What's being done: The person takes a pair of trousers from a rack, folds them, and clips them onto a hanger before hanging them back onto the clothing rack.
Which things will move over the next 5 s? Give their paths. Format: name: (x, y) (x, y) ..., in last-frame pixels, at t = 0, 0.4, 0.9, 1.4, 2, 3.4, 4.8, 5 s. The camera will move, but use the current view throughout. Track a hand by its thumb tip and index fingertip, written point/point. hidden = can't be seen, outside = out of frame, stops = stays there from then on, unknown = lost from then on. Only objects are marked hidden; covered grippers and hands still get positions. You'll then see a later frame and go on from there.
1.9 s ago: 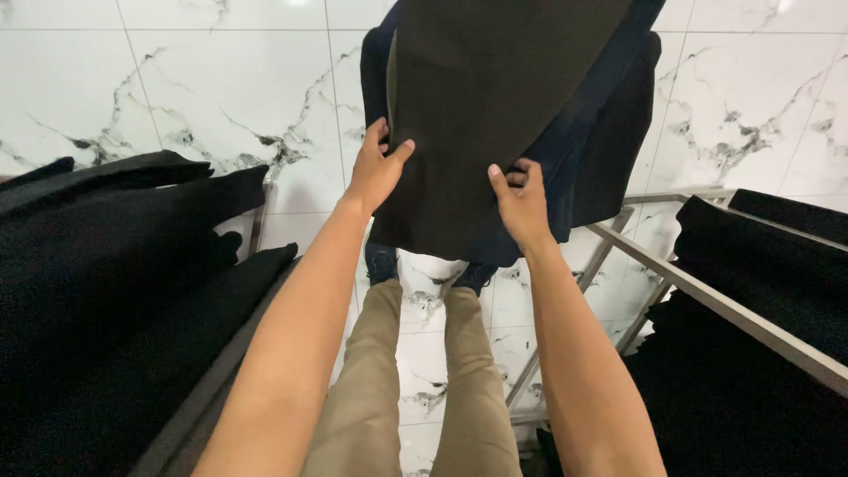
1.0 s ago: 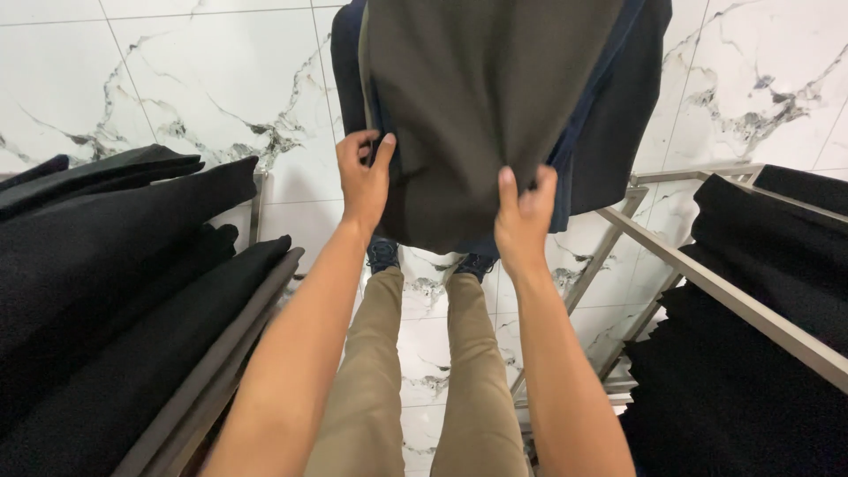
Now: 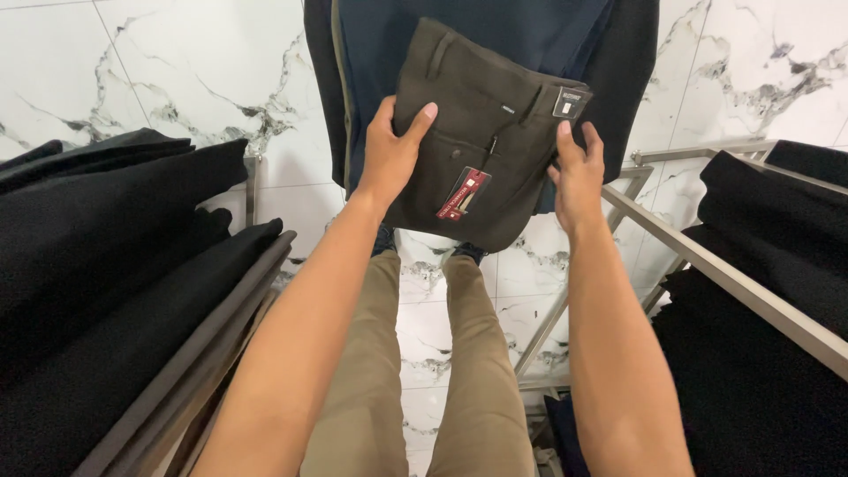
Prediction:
dark olive-brown trousers: (480, 143) (466, 178) (438, 201) (417, 343) outside outside outside outside
left hand: (439, 107)/(422, 99) (418, 175)/(412, 161) (368, 217)/(367, 200) (324, 352)/(347, 320) outside outside outside outside
right hand: (561, 116)/(586, 121) (543, 138)/(546, 137) (530, 168)/(555, 156) (542, 409)/(560, 389) outside outside outside outside

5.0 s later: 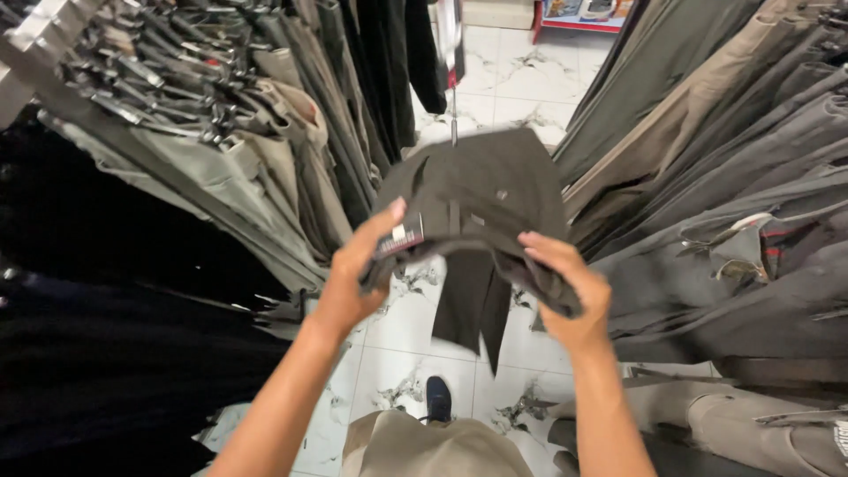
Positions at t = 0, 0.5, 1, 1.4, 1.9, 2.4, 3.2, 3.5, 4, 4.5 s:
dark olive-brown trousers: (474, 205) (455, 356) (506, 185) (461, 348) (484, 221) (458, 355) (449, 348) (441, 273) (424, 359) (336, 399)
left hand: (400, 255)/(402, 206) (429, 367)/(420, 386) (449, 271)/(444, 209) (431, 364)/(427, 380) (442, 252)/(458, 207) (424, 339)/(419, 351) (421, 343)/(415, 346) (405, 219)/(408, 205) (394, 390)/(392, 389) (281, 436)/(282, 425)
right hand: (518, 270)/(523, 255) (494, 367)/(495, 375) (557, 262)/(547, 241) (495, 368)/(499, 377) (556, 270)/(555, 247) (503, 344)/(504, 342) (482, 347)/(489, 346) (518, 234)/(517, 228) (466, 356)/(473, 362) (381, 335)/(391, 337)

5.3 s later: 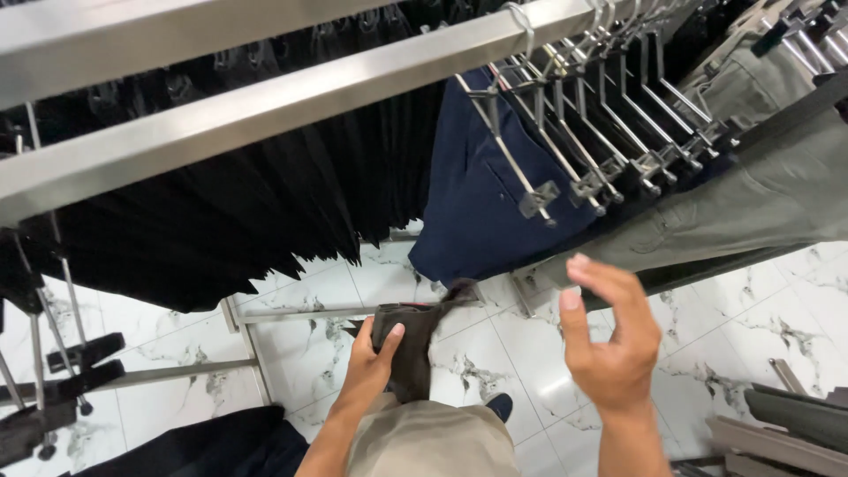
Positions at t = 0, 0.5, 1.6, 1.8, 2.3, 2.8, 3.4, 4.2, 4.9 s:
dark olive-brown trousers: (413, 342) (361, 334) (330, 341) (328, 339) (378, 346) (502, 408) (581, 427) (584, 438) (555, 471)
metal hanger with black clips: (488, 113) (486, 106) (416, 347) (420, 347) (463, 354) (544, 388) (606, 414) (600, 410) (584, 422)
left hand: (400, 324)/(373, 314) (344, 320)/(360, 315) (311, 317)/(320, 331) (317, 323)/(330, 331) (380, 344)/(378, 332) (505, 386)/(494, 383) (573, 429)/(567, 408) (566, 418)/(566, 409) (532, 456)/(530, 442)
right hand: (571, 292)/(572, 275) (480, 135)/(521, 109) (419, 365)/(433, 378) (420, 363)/(436, 381) (464, 367)/(477, 382) (526, 390)/(520, 346) (614, 408)/(600, 369) (594, 410)/(593, 365) (570, 451)/(551, 398)

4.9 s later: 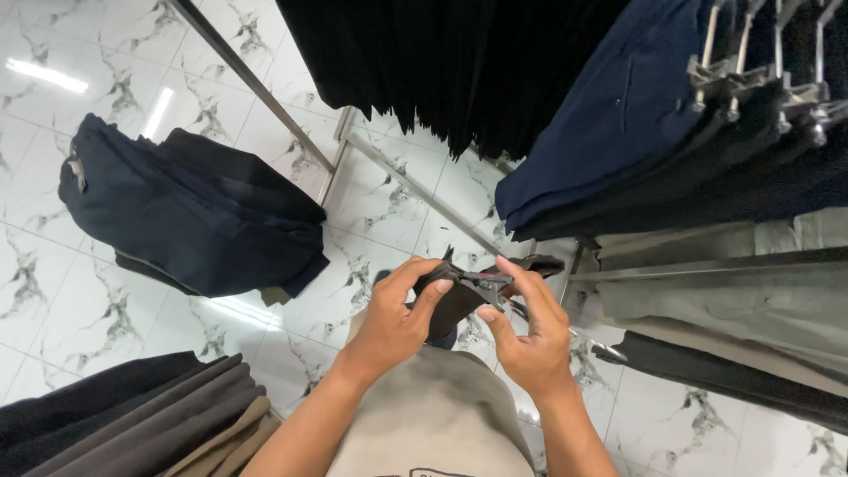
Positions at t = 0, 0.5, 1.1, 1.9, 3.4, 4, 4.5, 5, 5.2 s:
dark olive-brown trousers: (454, 305) (363, 271) (271, 212) (218, 219) (276, 262) (262, 245) (269, 238) (280, 242) (276, 247)
metal hanger with black clips: (510, 298) (420, 265) (288, 246) (232, 229) (335, 240) (292, 207) (291, 194) (299, 197) (299, 204)
left hand: (447, 279)/(455, 272) (350, 247)/(360, 243) (248, 228)/(264, 221) (205, 233)/(218, 219) (208, 221)/(212, 227) (193, 203)/(200, 206) (196, 193)/(206, 195) (212, 196)/(222, 201) (220, 203)/(230, 202)
right hand: (478, 304)/(501, 260) (405, 272)/(423, 239) (269, 244)/(291, 220) (207, 236)/(214, 207) (367, 231)/(378, 211) (348, 232)/(348, 224) (361, 247)/(361, 237) (379, 253)/(379, 241) (393, 263)/(392, 247)

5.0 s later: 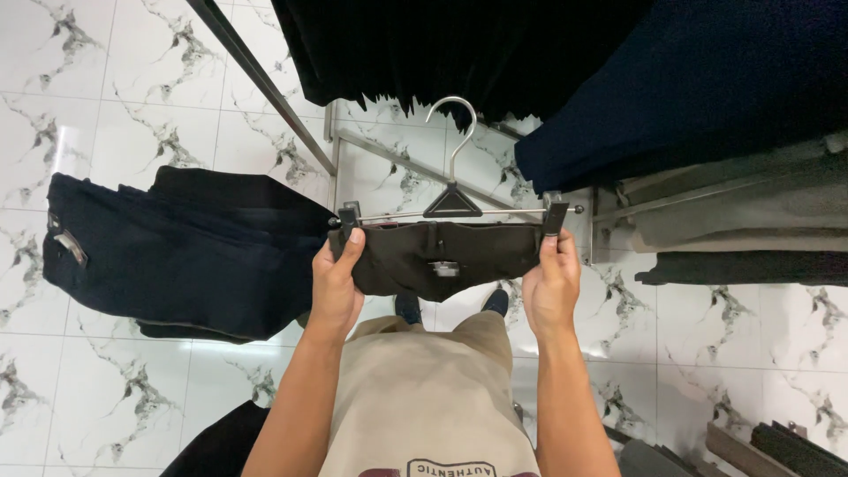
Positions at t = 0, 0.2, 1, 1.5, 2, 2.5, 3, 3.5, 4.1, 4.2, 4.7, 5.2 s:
dark olive-brown trousers: (444, 257) (446, 263) (453, 260) (448, 255) (447, 254) (437, 255) (470, 281) (442, 299) (428, 300) (428, 297) (440, 290) (475, 276)
metal hanger with black clips: (452, 204) (459, 211) (468, 213) (461, 204) (460, 201) (449, 204) (405, 249) (406, 250) (399, 249) (394, 249) (403, 251) (407, 248)
left hand: (360, 227)/(366, 230) (369, 233)/(371, 230) (374, 231)/(381, 227) (366, 228)/(375, 236) (369, 223)/(373, 234) (367, 213)/(325, 197) (492, 254)/(505, 219) (471, 246)/(473, 215) (462, 231)/(468, 212) (455, 226)/(460, 205) (473, 235)/(476, 210) (487, 232)/(489, 211)
right hand: (552, 239)/(542, 228) (584, 246)/(575, 230) (581, 225)/(551, 217) (575, 214)/(550, 214) (564, 210)/(540, 220) (551, 224)/(528, 225) (486, 243)/(483, 235) (500, 249)/(499, 245) (492, 268)/(495, 251) (490, 274)/(492, 261) (505, 254)/(496, 250) (515, 251)/(505, 248)

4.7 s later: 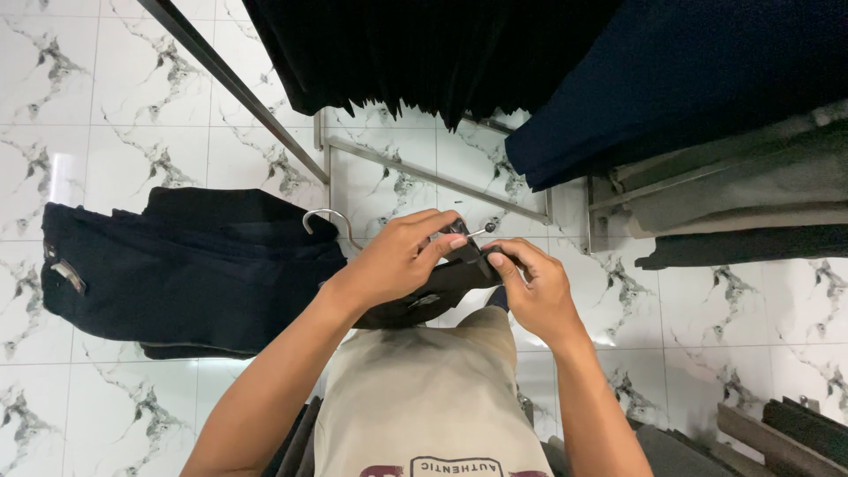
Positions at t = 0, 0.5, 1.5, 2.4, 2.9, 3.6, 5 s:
dark olive-brown trousers: (431, 294) (464, 278) (469, 280) (456, 286) (458, 156) (538, 156) (497, 284)
metal hanger with black clips: (391, 258) (394, 255) (430, 222) (472, 258) (460, 249) (546, 194) (506, 245)
left hand: (459, 237)/(461, 212) (472, 233)/(473, 212) (471, 249)/(482, 236) (406, 273)/(406, 253) (382, 237)/(394, 222) (430, 140)/(453, 117) (426, 246)/(441, 230)
right hand: (493, 253)/(484, 250) (502, 250)/(493, 246) (502, 256)/(508, 235) (521, 282)/(525, 268) (504, 276)/(512, 254) (648, 187)/(655, 166) (561, 261)/(567, 238)

